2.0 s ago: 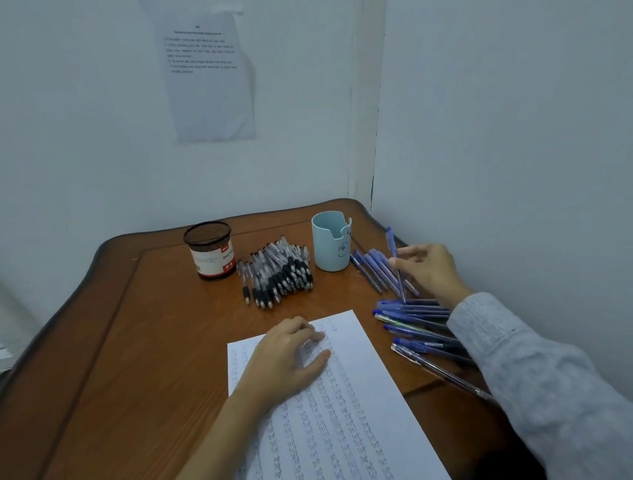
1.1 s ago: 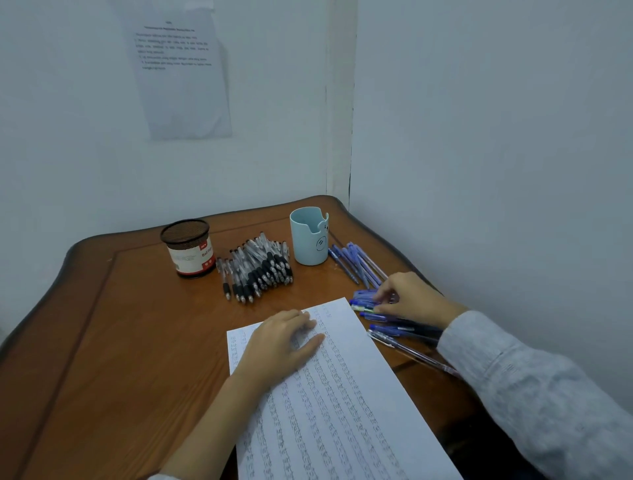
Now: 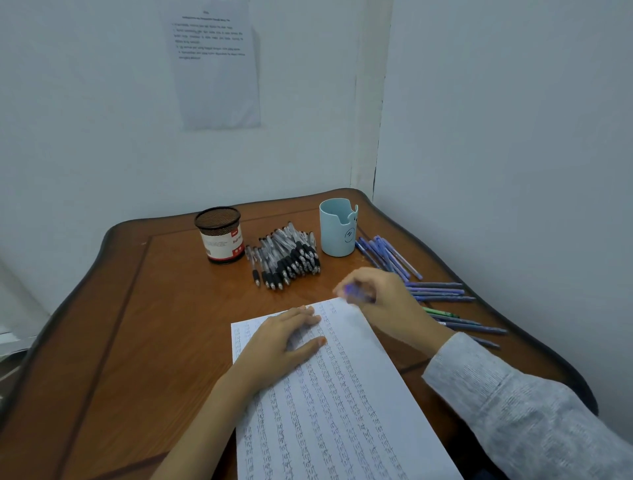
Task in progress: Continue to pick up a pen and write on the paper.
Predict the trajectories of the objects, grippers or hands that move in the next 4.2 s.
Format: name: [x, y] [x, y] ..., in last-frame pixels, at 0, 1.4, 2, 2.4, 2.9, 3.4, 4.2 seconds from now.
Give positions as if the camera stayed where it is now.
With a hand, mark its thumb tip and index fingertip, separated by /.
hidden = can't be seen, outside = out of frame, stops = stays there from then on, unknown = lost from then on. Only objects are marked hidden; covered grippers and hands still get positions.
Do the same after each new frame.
blue retractable pen: [360, 292] [362, 276] [361, 278] [364, 278] [362, 277] [349, 283] [343, 277]
right hand: [335, 293]/[334, 295] [335, 286]/[344, 296] [335, 290]/[343, 296] [337, 290]/[345, 295] [338, 289]/[342, 294] [341, 262]/[336, 270] [336, 267]/[341, 277]

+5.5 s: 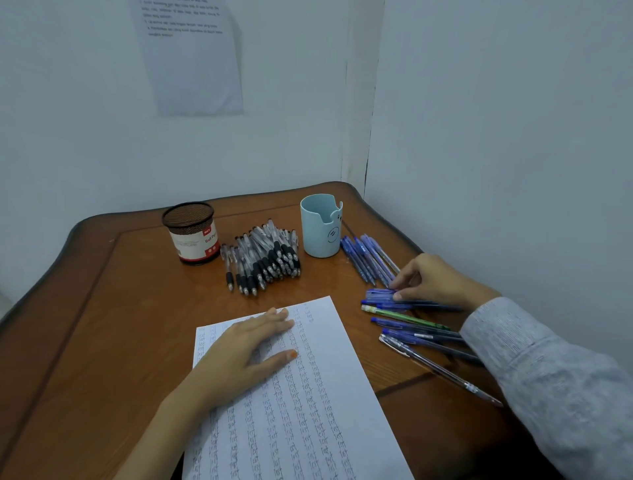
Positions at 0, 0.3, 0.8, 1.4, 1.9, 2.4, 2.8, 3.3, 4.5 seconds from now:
blue retractable pen: [398, 292] [399, 293] [381, 263] [325, 282] stops
right hand: [391, 295]/[387, 287] [389, 295]/[381, 287] [371, 250]/[365, 254] [342, 222]/[339, 273] [329, 248]/[303, 257] [305, 271]/[319, 293] [301, 282]/[322, 300] [315, 293]/[324, 303] [320, 293]/[326, 301]

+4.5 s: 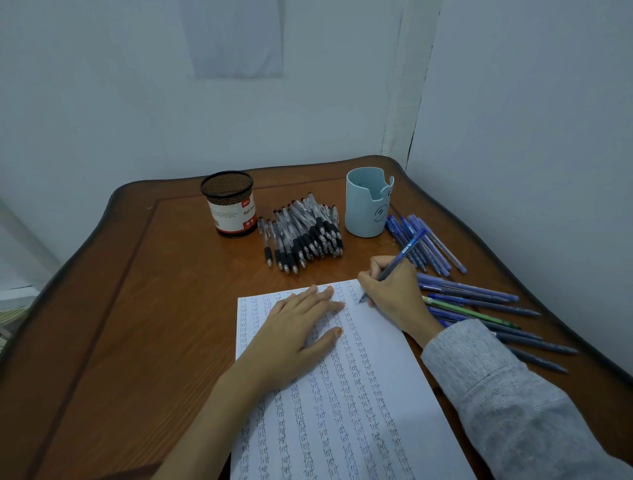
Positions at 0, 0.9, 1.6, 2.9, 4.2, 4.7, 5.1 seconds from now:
blue retractable pen: [393, 265] [383, 284] [410, 271] [453, 249] [449, 239] hidden hidden
light purple stick pen: [467, 287] [467, 287] [467, 287] [448, 280] [479, 245] [468, 245] [396, 272]
light purple pen cap: [428, 279] [428, 279] hidden [409, 269] [463, 229] [454, 237] [365, 258]
left hand: [342, 329]/[349, 302] [341, 329]/[349, 302] [345, 332]/[348, 298] [350, 341]/[354, 300] [349, 342]/[355, 300] [350, 344]/[355, 299] [334, 297]/[338, 272]
right hand: [365, 276]/[373, 285] [363, 264]/[369, 260] [405, 266]/[400, 247] [422, 269]/[420, 268] [459, 244]/[459, 243] [452, 243]/[453, 244] [371, 266]/[365, 254]

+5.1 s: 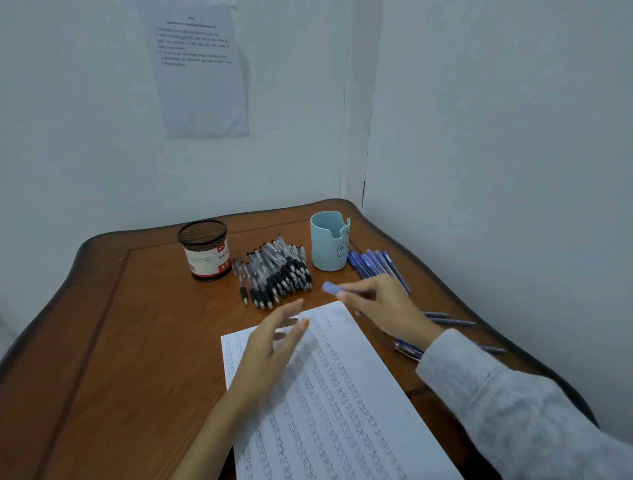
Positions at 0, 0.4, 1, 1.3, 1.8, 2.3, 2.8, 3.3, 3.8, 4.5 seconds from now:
light purple stick pen: [354, 296] [332, 329] [366, 268] [372, 281] [355, 292] [354, 295] [357, 293] [357, 294] [367, 285] [330, 304]
light purple pen cap: [331, 288] [305, 323] [308, 341] [304, 343] [304, 342] [305, 342] [305, 343] [305, 343] [299, 326] [293, 313]
left hand: [307, 324]/[309, 303] [293, 320]/[300, 317] [302, 332]/[304, 339] [299, 329]/[302, 341] [299, 330]/[302, 340] [299, 329]/[303, 340] [298, 330]/[301, 339] [299, 330]/[302, 339] [290, 318]/[293, 327] [282, 314]/[283, 311]
right hand: [337, 295]/[331, 285] [309, 330]/[302, 316] [343, 278]/[332, 287] [340, 272]/[337, 294] [337, 300]/[343, 308] [334, 302]/[339, 310] [337, 301]/[341, 311] [337, 301]/[341, 309] [334, 275]/[339, 296] [308, 314]/[300, 303]

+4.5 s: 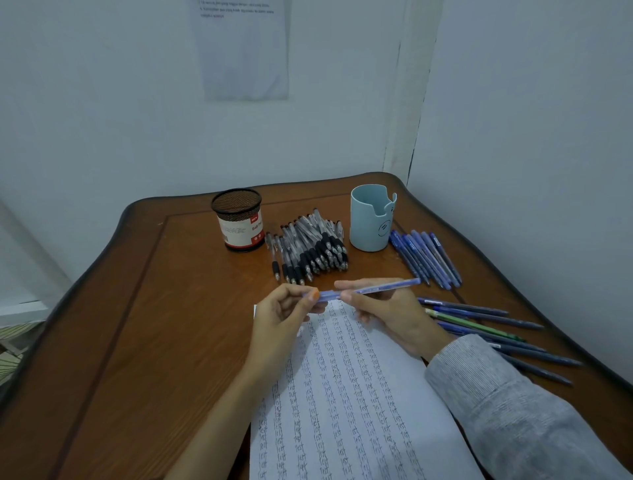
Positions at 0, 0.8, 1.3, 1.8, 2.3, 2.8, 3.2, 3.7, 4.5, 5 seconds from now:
light purple stick pen: [370, 289] [354, 281] [414, 255] [434, 259] [440, 261] hidden hidden hidden hidden hidden
light purple pen cap: [327, 295] [318, 288] [385, 231] [418, 237] [424, 239] hidden hidden hidden hidden hidden
dark blue retractable pen: [461, 306] [461, 306] [461, 306] [461, 306] [483, 315] [474, 310] [447, 348] [461, 285] [414, 286] [409, 287]
left hand: [315, 295]/[316, 292] [302, 291]/[308, 285] [338, 310]/[348, 301] [370, 354]/[363, 321] [376, 360]/[364, 322] [377, 359]/[363, 325] [374, 358]/[364, 321] [371, 352]/[362, 321] stops
right hand: [343, 298]/[335, 285] [343, 286]/[338, 273] [423, 268]/[425, 255] [435, 261]/[440, 260] [469, 305]/[462, 301] [410, 285]/[425, 306] [372, 326]/[409, 339] [384, 293]/[372, 297] [371, 280]/[386, 302] [375, 289]/[383, 302]

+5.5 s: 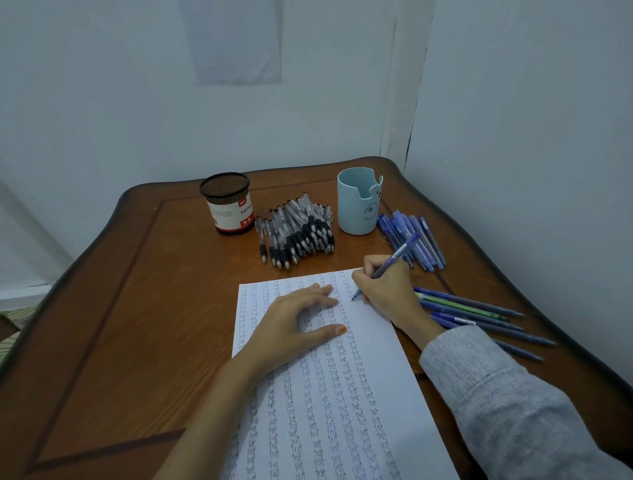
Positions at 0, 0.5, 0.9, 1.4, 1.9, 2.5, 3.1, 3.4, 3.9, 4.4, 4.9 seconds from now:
dark blue retractable pen: [386, 265] [390, 266] [389, 265] [375, 247] [364, 257] [428, 232] [435, 242] stops
clear stick pen: [473, 355] [473, 355] [473, 355] [473, 355] [473, 355] [473, 355] [473, 355] [473, 355] [451, 355] [381, 317] [404, 316]
clear pen cap: [430, 327] [430, 327] [430, 327] [430, 327] [430, 327] [430, 327] [430, 327] [430, 327] [409, 327] [343, 304] [323, 288]
left hand: [345, 330]/[342, 300] [345, 329]/[342, 300] [345, 329]/[341, 300] [344, 330]/[342, 301] [346, 326]/[344, 299] [347, 323]/[347, 295] [348, 323]/[352, 299] [345, 322]/[348, 307] [345, 320]/[345, 310] [340, 313]/[346, 287] [309, 286]/[318, 293]
right hand: [359, 273]/[365, 282] [362, 273]/[369, 281] [363, 273]/[369, 285] [367, 240]/[355, 250] [358, 241]/[342, 257] [422, 221]/[427, 217] [428, 236]/[422, 232] [432, 303]/[437, 303] [416, 336]/[407, 318] [360, 310]/[351, 296] [396, 274]/[374, 258]

